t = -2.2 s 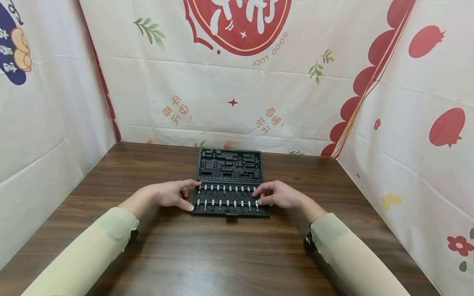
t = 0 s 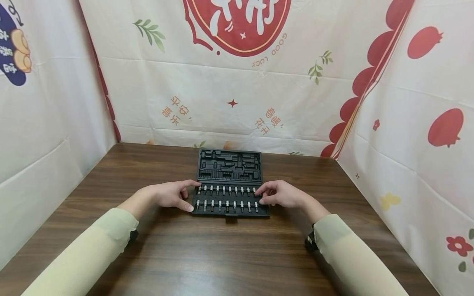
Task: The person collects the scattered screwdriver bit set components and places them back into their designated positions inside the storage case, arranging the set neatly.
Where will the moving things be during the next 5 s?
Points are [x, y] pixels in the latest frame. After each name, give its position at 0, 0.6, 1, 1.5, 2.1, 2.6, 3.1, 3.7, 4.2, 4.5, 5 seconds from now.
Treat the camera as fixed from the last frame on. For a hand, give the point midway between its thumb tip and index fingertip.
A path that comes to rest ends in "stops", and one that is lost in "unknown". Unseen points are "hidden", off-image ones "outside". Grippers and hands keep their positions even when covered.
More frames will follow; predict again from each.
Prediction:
silver screwdriver bit socket: hidden hidden [284, 190] [284, 190] [284, 192] [284, 189] [279, 190] [273, 196] [266, 200] [263, 206] [263, 206]
right hand: [265, 198] [286, 189] [294, 188] [294, 190] [291, 193] [290, 190] [285, 189] [279, 196] [273, 201] [271, 203] [273, 206]

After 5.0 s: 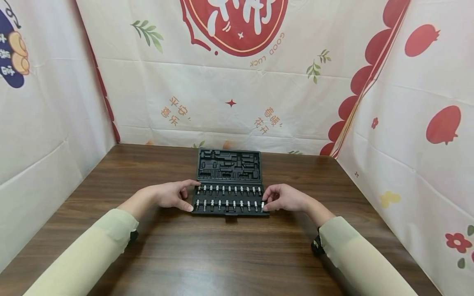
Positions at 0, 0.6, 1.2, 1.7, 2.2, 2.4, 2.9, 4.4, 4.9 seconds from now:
right hand: [272, 205] [269, 202] [268, 200] [267, 201] [267, 200] [267, 200] [267, 200] [275, 150] [272, 148]

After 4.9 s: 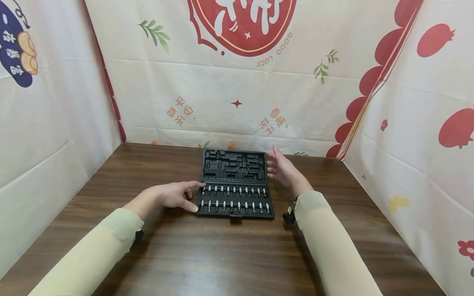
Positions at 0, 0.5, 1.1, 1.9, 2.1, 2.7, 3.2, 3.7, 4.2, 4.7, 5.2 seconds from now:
black plastic bit case: [236, 183] [235, 182] [235, 183] [236, 186] [236, 186] [235, 188] [236, 190] [235, 191] [235, 194] stops
left hand: [210, 197] [209, 197] [209, 197] [207, 195] [204, 191] [202, 167] [210, 158] [223, 167] [226, 174] [225, 186] [229, 195]
right hand: [278, 149] [281, 147] [285, 147] [287, 153] [288, 155] [289, 160] [289, 166] [288, 171] [280, 174] [265, 186] [260, 197]

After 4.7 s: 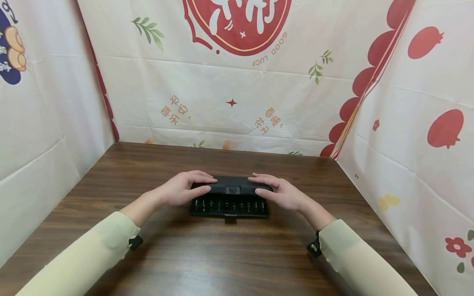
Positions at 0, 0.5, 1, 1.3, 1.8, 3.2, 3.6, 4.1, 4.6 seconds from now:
left hand: [220, 186] [225, 195] [227, 200] unknown
right hand: [260, 185] [256, 196] [251, 203] [252, 205] [251, 205] [238, 201] stops

